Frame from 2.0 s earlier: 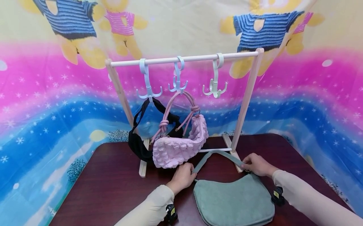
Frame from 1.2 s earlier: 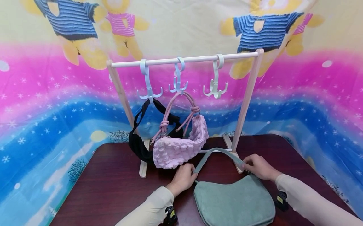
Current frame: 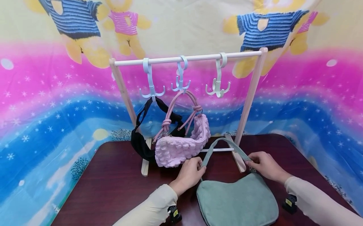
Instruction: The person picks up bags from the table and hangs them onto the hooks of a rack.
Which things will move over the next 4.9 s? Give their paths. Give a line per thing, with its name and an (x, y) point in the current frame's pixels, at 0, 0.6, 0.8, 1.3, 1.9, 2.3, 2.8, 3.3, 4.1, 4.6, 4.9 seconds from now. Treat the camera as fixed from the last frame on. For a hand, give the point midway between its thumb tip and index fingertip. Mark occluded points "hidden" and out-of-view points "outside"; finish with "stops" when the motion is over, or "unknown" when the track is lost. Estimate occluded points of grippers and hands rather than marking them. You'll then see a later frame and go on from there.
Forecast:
green shoulder bag: (237, 200) (238, 199) (239, 199) (240, 199) (240, 199) (239, 198) (239, 197) (238, 196) (237, 194) (236, 192) (235, 191)
left hand: (205, 168) (206, 168) (206, 167) (207, 166) (210, 164) (209, 163) (210, 160) (210, 158) (210, 156) (210, 154) (211, 153)
right hand: (248, 164) (250, 162) (251, 161) (253, 159) (255, 157) (256, 156) (257, 153) (257, 150) (259, 146) (260, 144) (260, 143)

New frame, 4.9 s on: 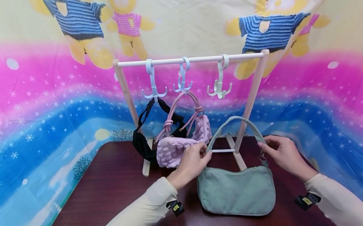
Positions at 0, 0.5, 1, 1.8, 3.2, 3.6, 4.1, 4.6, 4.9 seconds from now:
green shoulder bag: (236, 191) (235, 188) (234, 182) (231, 171) (229, 165) (228, 163) (225, 161) stops
left hand: (212, 153) (213, 152) (213, 150) (213, 148) (211, 140) (209, 137) (208, 134) (206, 132) (206, 131)
right hand: (261, 144) (262, 142) (262, 139) (261, 136) (256, 125) (255, 123) (252, 120) (250, 119) (249, 118)

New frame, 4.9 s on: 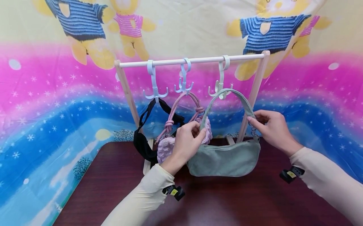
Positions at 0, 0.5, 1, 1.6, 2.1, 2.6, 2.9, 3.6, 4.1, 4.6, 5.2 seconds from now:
right hand: (250, 119) (248, 118) (246, 117) (245, 117) (244, 118) (243, 119) (243, 119) (243, 122) (242, 123) stops

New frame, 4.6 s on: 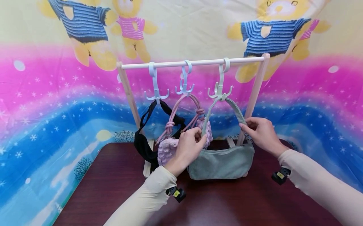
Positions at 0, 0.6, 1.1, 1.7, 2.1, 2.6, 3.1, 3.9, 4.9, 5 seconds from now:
right hand: (242, 126) (242, 127) (242, 128) (240, 131) (237, 131) (236, 131) stops

